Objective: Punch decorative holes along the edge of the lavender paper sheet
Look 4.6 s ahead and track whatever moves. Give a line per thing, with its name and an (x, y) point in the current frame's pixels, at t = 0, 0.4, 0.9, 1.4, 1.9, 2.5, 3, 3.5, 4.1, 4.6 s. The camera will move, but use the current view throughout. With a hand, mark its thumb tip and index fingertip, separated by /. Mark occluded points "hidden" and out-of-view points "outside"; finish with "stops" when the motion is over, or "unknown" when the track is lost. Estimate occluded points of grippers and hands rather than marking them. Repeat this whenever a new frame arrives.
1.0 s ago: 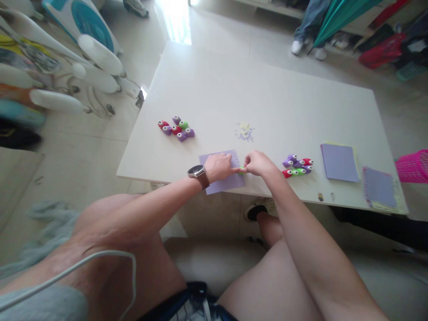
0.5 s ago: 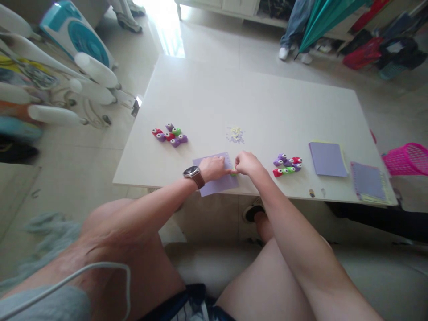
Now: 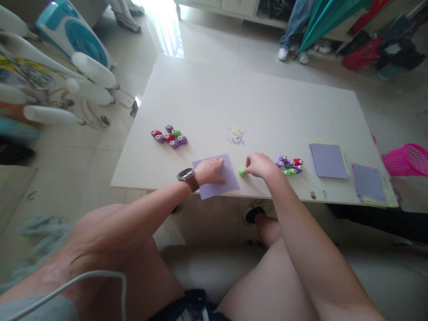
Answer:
small green craft punch: (242, 172) (243, 172) (247, 174) (248, 175) (248, 175) (233, 163) (175, 148) (171, 147) (166, 146) (166, 146)
left hand: (226, 182)/(222, 169) (226, 181)/(222, 169) (226, 182)/(222, 169) (226, 182)/(222, 169) (226, 182)/(223, 169) (235, 170)/(241, 163) (173, 151)/(179, 148) (169, 143)/(171, 140) (209, 182)/(212, 154) (203, 176)/(212, 155)
right hand: (244, 173)/(246, 170) (246, 172)/(242, 170) (249, 174)/(242, 169) (247, 168)/(239, 159) (252, 176)/(245, 172) (232, 167)/(232, 160) (221, 182)/(220, 180) (211, 199)/(210, 200) (207, 217)/(206, 213) (207, 219)/(205, 215)

